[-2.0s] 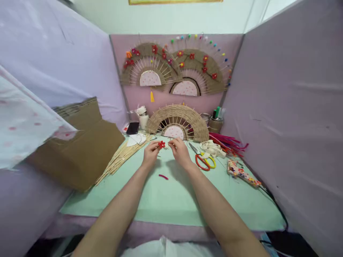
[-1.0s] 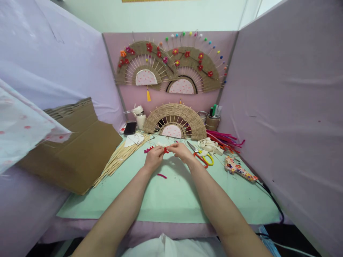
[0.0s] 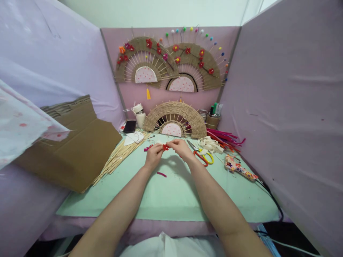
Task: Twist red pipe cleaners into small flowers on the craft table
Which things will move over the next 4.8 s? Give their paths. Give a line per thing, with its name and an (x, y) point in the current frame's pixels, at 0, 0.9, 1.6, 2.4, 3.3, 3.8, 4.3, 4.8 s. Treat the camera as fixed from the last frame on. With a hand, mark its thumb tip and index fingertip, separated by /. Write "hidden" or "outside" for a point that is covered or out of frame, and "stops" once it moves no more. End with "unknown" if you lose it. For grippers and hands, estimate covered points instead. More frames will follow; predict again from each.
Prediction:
red pipe cleaner flower: (166, 147) (166, 147) (158, 143) (164, 145) (164, 146) (164, 147) (161, 144) (158, 142)
left hand: (164, 148)/(167, 149) (165, 148)/(168, 150) (159, 143)/(160, 144) (163, 145)/(164, 145) (164, 147)/(167, 147) (165, 147)/(166, 151) (162, 145)/(162, 144) (159, 142)/(159, 142)
right hand: (167, 142)/(167, 146) (168, 141)/(167, 146) (165, 143)/(165, 146) (167, 141)/(167, 146) (167, 143)/(166, 146) (166, 143)/(166, 146) (169, 139)/(167, 139) (163, 146)/(163, 145)

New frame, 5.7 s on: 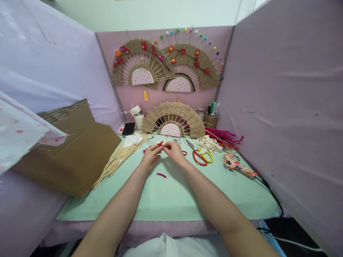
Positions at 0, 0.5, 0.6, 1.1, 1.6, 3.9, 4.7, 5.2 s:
red pipe cleaner flower: (160, 145) (161, 146) (162, 146) (163, 146) (163, 146) hidden (149, 142) (153, 144)
left hand: (163, 146)/(163, 146) (163, 148)/(163, 149) (162, 149)/(163, 149) (163, 147)/(163, 147) (162, 147)/(163, 148) (162, 149)/(161, 148) (150, 142)/(150, 141) (154, 144)/(152, 144)

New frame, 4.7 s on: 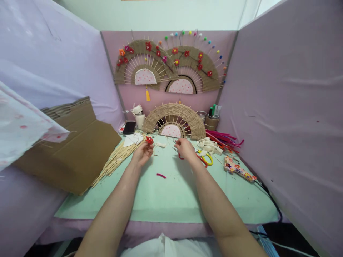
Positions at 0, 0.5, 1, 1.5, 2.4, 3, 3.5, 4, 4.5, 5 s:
red pipe cleaner flower: (150, 141) (154, 144) (155, 144) (156, 146) (158, 149) (158, 151) (159, 150) (153, 145) (157, 147) (161, 152)
small red-handled scissors: (179, 154) (179, 154) (171, 148) (165, 151) (166, 153) (165, 154) (167, 153) (180, 154) (181, 157) (181, 159)
left hand: (151, 142)/(151, 141) (154, 144)/(153, 144) (154, 143)/(155, 142) (156, 145)/(155, 145) (159, 148)/(159, 149) (160, 150)/(160, 150) (160, 148)/(160, 150) (154, 145)/(153, 145) (156, 147)/(155, 147) (162, 152)/(163, 151)
right hand: (174, 146)/(174, 147) (183, 156)/(182, 153) (171, 149)/(170, 145) (166, 156)/(165, 151) (165, 158)/(164, 155) (164, 160)/(165, 156) (164, 157)/(165, 154) (181, 160)/(183, 156) (184, 156)/(183, 155) (164, 150)/(164, 152)

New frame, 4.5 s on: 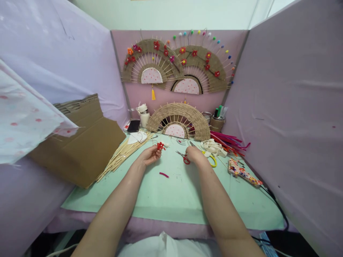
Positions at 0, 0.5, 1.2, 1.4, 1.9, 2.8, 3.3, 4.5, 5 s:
red pipe cleaner flower: (160, 146) (165, 151) (168, 150) (169, 150) (169, 144) (161, 143) (160, 144) (162, 146) (162, 147)
small red-handled scissors: (184, 157) (185, 159) (185, 159) (185, 159) (185, 159) (185, 159) (184, 156) (174, 146) (174, 149)
left hand: (160, 146)/(159, 146) (166, 151)/(166, 150) (167, 150)/(167, 148) (168, 150)/(167, 148) (166, 147)/(165, 142) (162, 143)/(161, 142) stops
right hand: (188, 157)/(186, 155) (168, 149)/(167, 151) (172, 150)/(171, 152) (172, 150)/(171, 153) (169, 146)/(168, 149) (182, 150)/(182, 150) (188, 160)/(188, 155) (173, 150)/(171, 143) (178, 152)/(171, 147)

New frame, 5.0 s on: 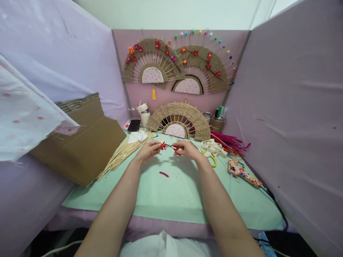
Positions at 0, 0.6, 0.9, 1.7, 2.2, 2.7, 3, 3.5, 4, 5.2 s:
small red-handled scissors: (175, 148) (175, 149) (174, 150) (173, 148) (173, 149) (171, 153) (170, 153) (170, 154) (171, 154) (187, 160)
right hand: (178, 152)/(171, 147) (178, 153)/(171, 148) (177, 153)/(169, 149) (176, 152)/(170, 148) (173, 154)/(169, 148) (169, 158)/(166, 154) (169, 159)/(167, 155) (169, 161)/(166, 157) (168, 160)/(166, 155) (181, 152)/(180, 151)

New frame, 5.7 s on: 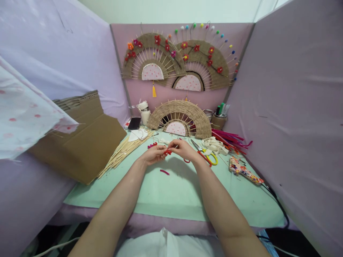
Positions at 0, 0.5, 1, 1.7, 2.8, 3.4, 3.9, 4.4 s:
red pipe cleaner flower: (167, 152) (168, 150) (169, 149) (170, 143) (166, 144) (166, 144) (167, 145) (151, 144)
left hand: (168, 151)/(167, 151) (168, 148)/(167, 148) (166, 149)/(169, 150) (169, 146)/(171, 144) (168, 144)/(167, 144) (167, 144)/(167, 144) (166, 145)/(164, 143) (149, 143)/(149, 143)

